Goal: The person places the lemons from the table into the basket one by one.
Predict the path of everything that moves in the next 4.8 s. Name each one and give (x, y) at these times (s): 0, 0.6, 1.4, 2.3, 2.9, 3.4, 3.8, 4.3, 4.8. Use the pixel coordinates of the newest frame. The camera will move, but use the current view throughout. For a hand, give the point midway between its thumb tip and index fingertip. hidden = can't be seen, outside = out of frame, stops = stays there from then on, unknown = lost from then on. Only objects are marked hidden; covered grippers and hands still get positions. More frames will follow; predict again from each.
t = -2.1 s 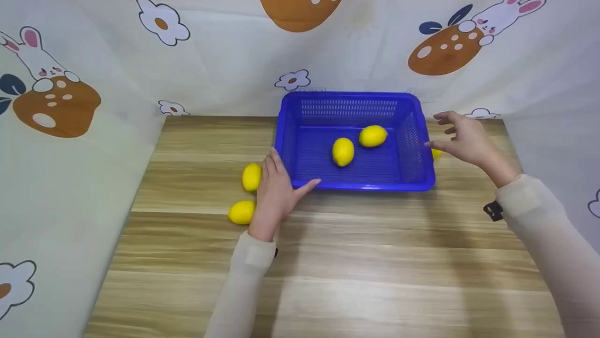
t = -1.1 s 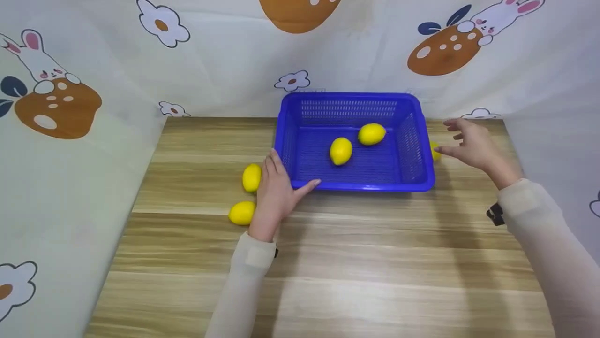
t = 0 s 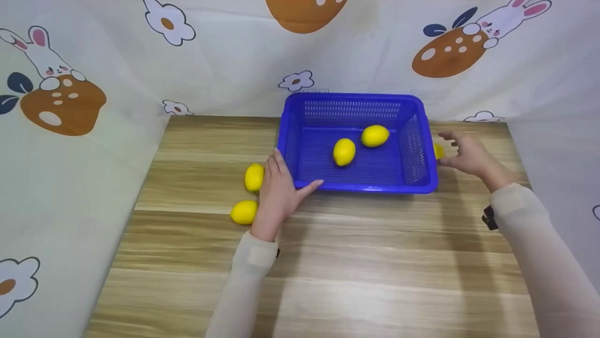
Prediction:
right hand: (435, 150) (430, 154) (425, 154) (418, 154) (426, 155) (430, 156) (431, 156) (433, 154) (437, 150)

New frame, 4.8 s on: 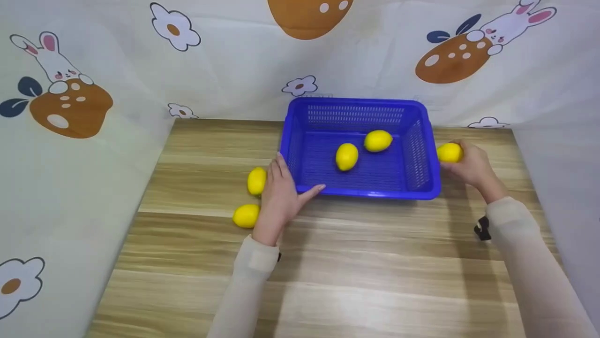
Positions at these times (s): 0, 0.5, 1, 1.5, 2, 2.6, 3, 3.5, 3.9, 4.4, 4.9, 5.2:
yellow lemon: (449, 152) (455, 149) (458, 145) (457, 142) (458, 139) (461, 134) (461, 130) (461, 126) (461, 121) (457, 117) (447, 114) (440, 114)
right hand: (441, 156) (448, 152) (450, 149) (449, 148) (449, 144) (451, 139) (450, 136) (449, 132) (448, 127) (445, 123) (436, 121) (428, 121)

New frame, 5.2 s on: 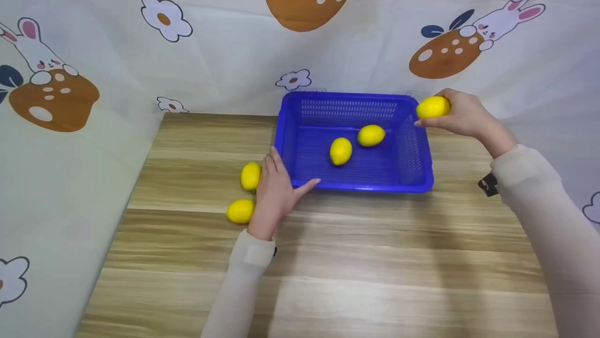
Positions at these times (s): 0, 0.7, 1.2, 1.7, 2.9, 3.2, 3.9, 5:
yellow lemon: (433, 108) (416, 109) (406, 109) (399, 112) (372, 144) stops
right hand: (421, 116) (405, 117) (395, 118) (390, 120) (392, 120) (395, 123) (401, 129) (400, 149)

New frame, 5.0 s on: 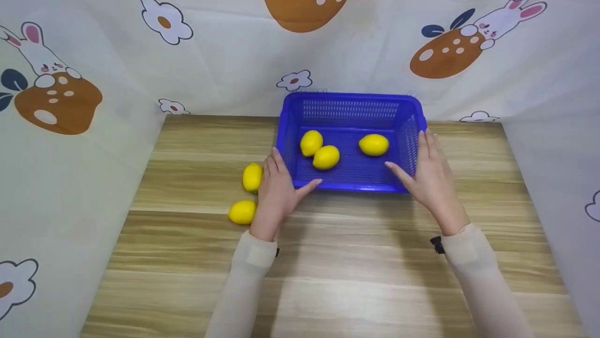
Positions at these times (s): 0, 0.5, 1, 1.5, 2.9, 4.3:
right hand: (402, 149) (400, 164) (400, 166) unknown

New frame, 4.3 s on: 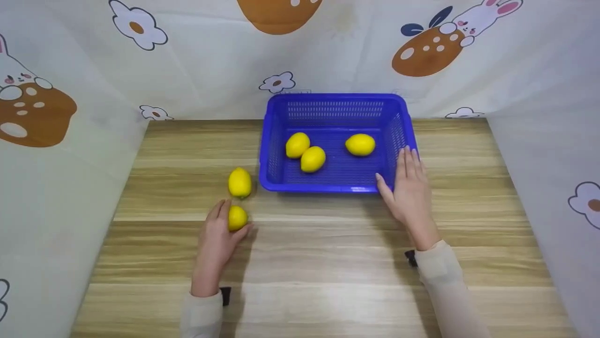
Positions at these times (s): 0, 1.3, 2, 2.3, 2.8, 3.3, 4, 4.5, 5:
yellow lemon: (234, 218) (235, 217) (233, 218) (232, 218) (234, 216) (238, 214) (245, 208) (249, 205) (254, 196)
left hand: (236, 215) (236, 217) (234, 219) (233, 217) (235, 217) (239, 214) (247, 210) (252, 204) (259, 197)

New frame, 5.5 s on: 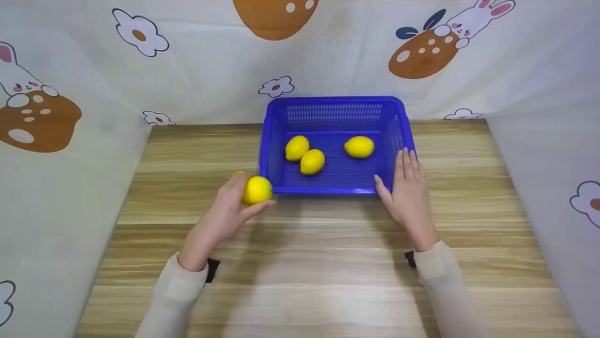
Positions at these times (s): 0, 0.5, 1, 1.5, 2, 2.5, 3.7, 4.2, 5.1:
yellow lemon: (257, 191) (261, 183) (269, 173) (276, 164) (285, 155) (295, 149) (315, 130) (308, 165) (308, 165)
left hand: (262, 193) (266, 184) (274, 175) (282, 165) (288, 156) (296, 148) (317, 131) (317, 126) (300, 132)

